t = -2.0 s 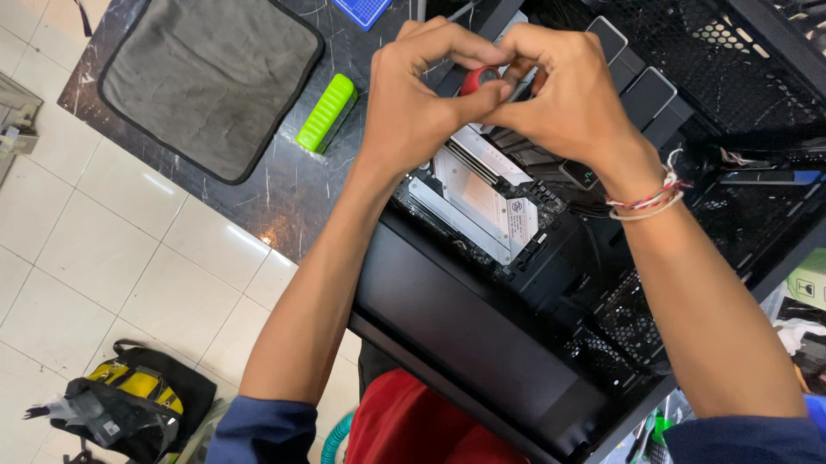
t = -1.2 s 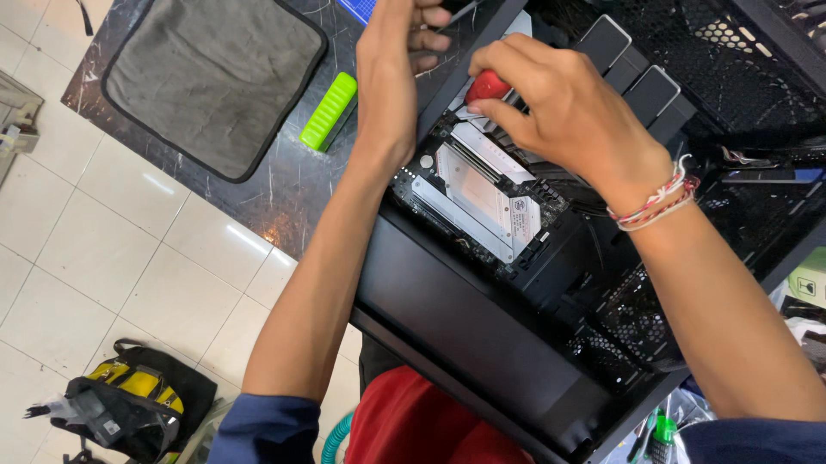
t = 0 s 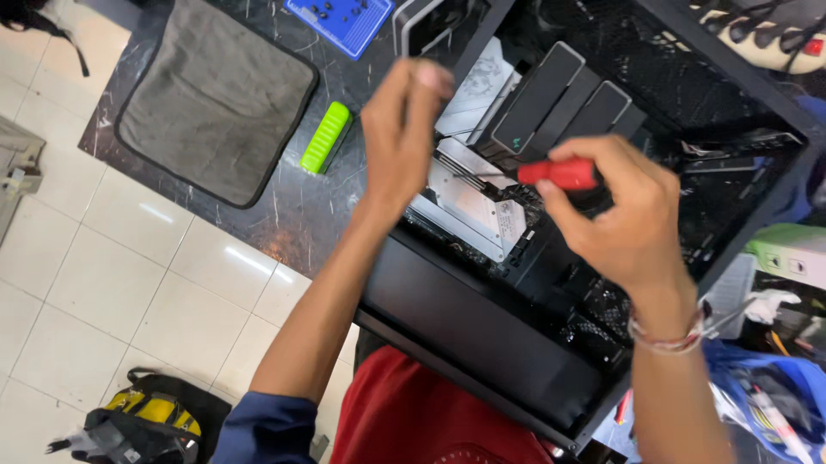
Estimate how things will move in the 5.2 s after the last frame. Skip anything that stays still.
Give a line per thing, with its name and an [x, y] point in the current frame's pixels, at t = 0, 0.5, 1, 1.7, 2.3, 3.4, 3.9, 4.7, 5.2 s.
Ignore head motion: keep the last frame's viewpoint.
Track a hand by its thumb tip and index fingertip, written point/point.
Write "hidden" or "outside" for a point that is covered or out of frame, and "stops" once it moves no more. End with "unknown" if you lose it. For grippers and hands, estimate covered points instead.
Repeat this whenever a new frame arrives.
red-handled screwdriver: [527, 174] [553, 261] [491, 280] [309, 97] [319, 87] [350, 70] [347, 58] [344, 83] [441, 186]
small black screw: hidden hidden hidden hidden hidden hidden hidden outside [346, 86]
left hand: [427, 73]/[449, 94] [506, 251]/[502, 241] [475, 220]/[492, 197] [318, 31]/[323, 16] [328, 5]/[339, 8] [337, 7]/outside outside outside [314, 52]/[321, 59]
right hand: [547, 177]/[559, 160] [570, 283]/[594, 282] [469, 313]/[468, 280] [298, 91]/[303, 91] [315, 86]/[304, 93] [338, 70]/[340, 81] [336, 59]/[339, 71] [340, 91]/[328, 92] [442, 202]/[421, 186]

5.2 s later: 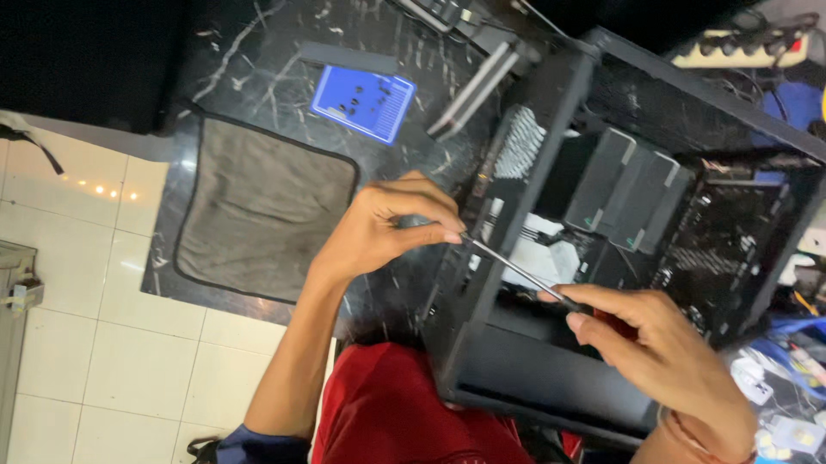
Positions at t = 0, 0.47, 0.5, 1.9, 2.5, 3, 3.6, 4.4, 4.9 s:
red-handled screwdriver: [563, 299] [688, 338] [695, 340] [660, 339] [662, 329] [636, 332] [641, 316] [663, 313] [661, 317]
small black screw: [463, 236] [589, 288] [595, 289] [577, 297] [586, 287] [579, 303] [582, 268] [605, 267] [601, 271]
left hand: [457, 237]/[459, 237] [605, 297]/[604, 298] [614, 298]/[613, 300] [568, 302]/[574, 293] [516, 301]/[524, 298] [503, 300]/[515, 301] [521, 288]/[509, 283] [570, 308]/[569, 263] [552, 297]/[532, 252]
right hand: [574, 319]/[538, 297] [699, 360]/[661, 315] [705, 361]/[666, 318] [675, 357]/[657, 338] [679, 347]/[660, 331] [664, 353]/[639, 339] [657, 336]/[640, 313] [682, 329]/[663, 313] [683, 338]/[664, 317]

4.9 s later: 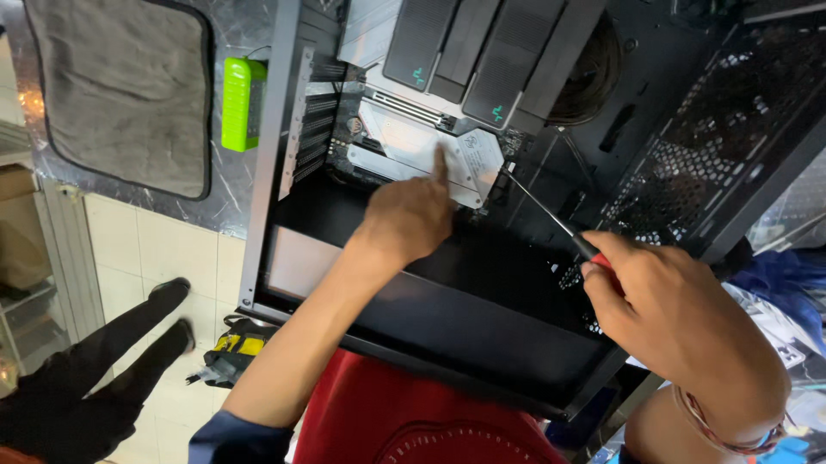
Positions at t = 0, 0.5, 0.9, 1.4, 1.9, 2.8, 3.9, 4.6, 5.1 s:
red-handled screwdriver: [580, 242] [548, 225] [535, 234] [573, 252] [656, 280] [795, 146] [766, 110] [776, 109] [730, 77]
small black screw: [507, 173] [453, 155] [440, 164] [478, 173] [550, 174] [685, 31] [640, 13] [644, 10] outside
left hand: [449, 206]/[439, 145] [354, 204]/[340, 231] [314, 243]/[292, 268] [334, 263]/[357, 251] [515, 212]/[513, 190] [672, 21]/[692, 35] [623, 32]/[657, 25] [625, 25]/[665, 30] [637, 53]/[684, 52]
right hand: [598, 274]/[588, 244] [563, 252]/[550, 222] [545, 264]/[537, 230] [591, 286]/[577, 243] [672, 324]/[654, 273] [802, 181]/[798, 120] [791, 131]/[768, 57] [800, 134]/[777, 64] [751, 92]/[728, 38]

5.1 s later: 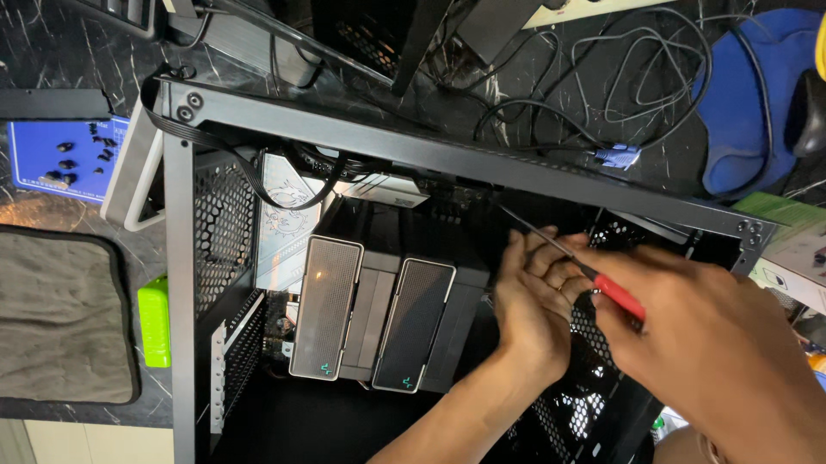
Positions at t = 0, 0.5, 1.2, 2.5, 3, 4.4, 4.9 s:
red-handled screwdriver: [590, 273] [578, 269] [570, 266] [569, 232] [580, 264] [557, 256] [546, 249]
left hand: [516, 236]/[553, 235] [532, 227]/[546, 230] [525, 225]/[542, 229] [549, 301]/[559, 288] [561, 303]/[617, 320] [599, 331]/[583, 279] [558, 275]/[592, 266]
right hand: [604, 306]/[580, 247] [588, 296]/[562, 241] [578, 292]/[562, 246] [546, 252]/[570, 194] [560, 260]/[554, 255] [531, 244]/[570, 227] [536, 248]/[580, 193]

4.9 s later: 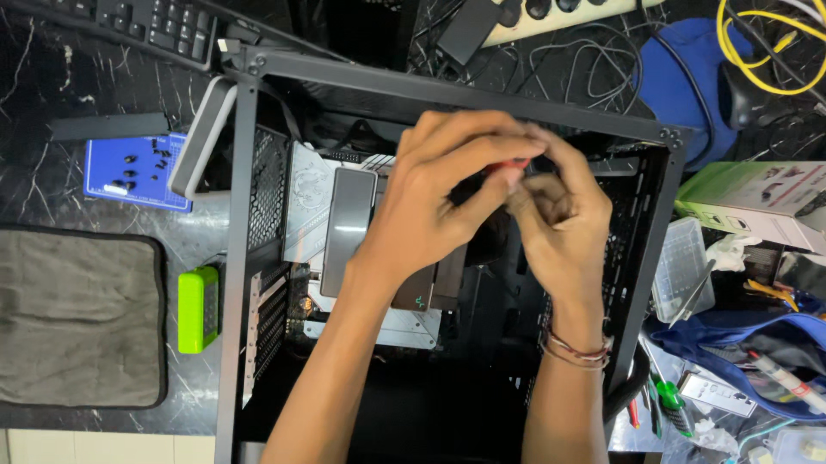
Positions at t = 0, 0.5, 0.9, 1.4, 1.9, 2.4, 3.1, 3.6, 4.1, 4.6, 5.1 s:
red-handled screwdriver: [510, 165] [514, 177] [511, 169] [516, 175] [514, 166] [505, 168] [500, 169] [505, 170] [521, 180] [378, 403] [148, 378]
left hand: [515, 166]/[537, 153] [534, 202]/[533, 183] [541, 196]/[522, 175] [541, 189]/[533, 187] [531, 181]/[525, 178] [532, 185]/[504, 179] [518, 184]/[495, 185] [527, 192]/[512, 181] [439, 320]/[422, 273] outside [8, 286]/[62, 314]
right hand: [507, 179]/[532, 131] [495, 185]/[509, 160] [502, 182]/[523, 147] [494, 181]/[521, 145] [505, 177]/[516, 143] [496, 182]/[506, 145] [497, 188]/[504, 146] [502, 183]/[514, 143] [507, 192]/[547, 140] [487, 316]/[451, 256] [185, 409]/[195, 366]

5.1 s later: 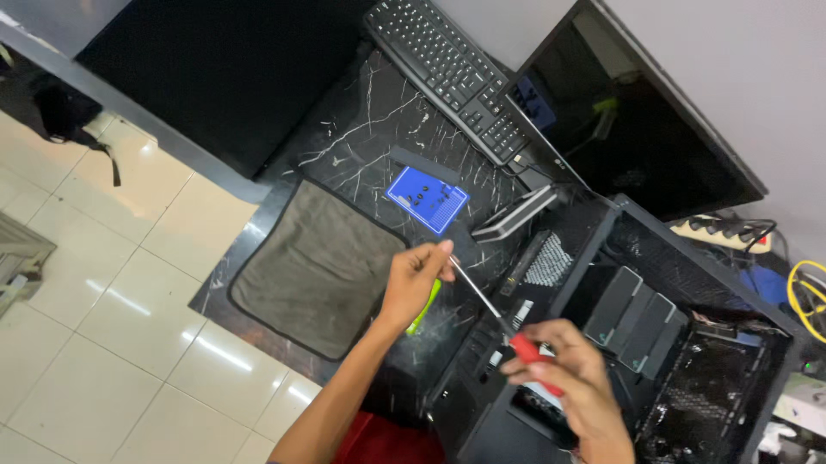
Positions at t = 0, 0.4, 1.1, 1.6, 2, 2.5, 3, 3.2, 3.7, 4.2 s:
red-handled screwdriver: [510, 334] [450, 284] [458, 264] [459, 260] [464, 274] [494, 352] [596, 456] outside outside outside
small black screw: hidden hidden hidden hidden [442, 195] [469, 248] [555, 352] [598, 393] [645, 422] [682, 379]
left hand: [448, 244]/[452, 272] [440, 206]/[438, 222] [435, 200]/[450, 189] [432, 195]/[436, 191] [441, 198]/[442, 193] [459, 254]/[468, 244] [551, 357]/[560, 345] [596, 403]/[601, 390] [654, 437]/[659, 427] [693, 384]/[700, 374]
right hand: [529, 363]/[527, 339] [438, 289]/[438, 288] [446, 261]/[447, 263] [446, 262]/[449, 260] [458, 273]/[452, 271] [490, 358]/[474, 349] outside/[571, 448] outside outside outside/[683, 455]

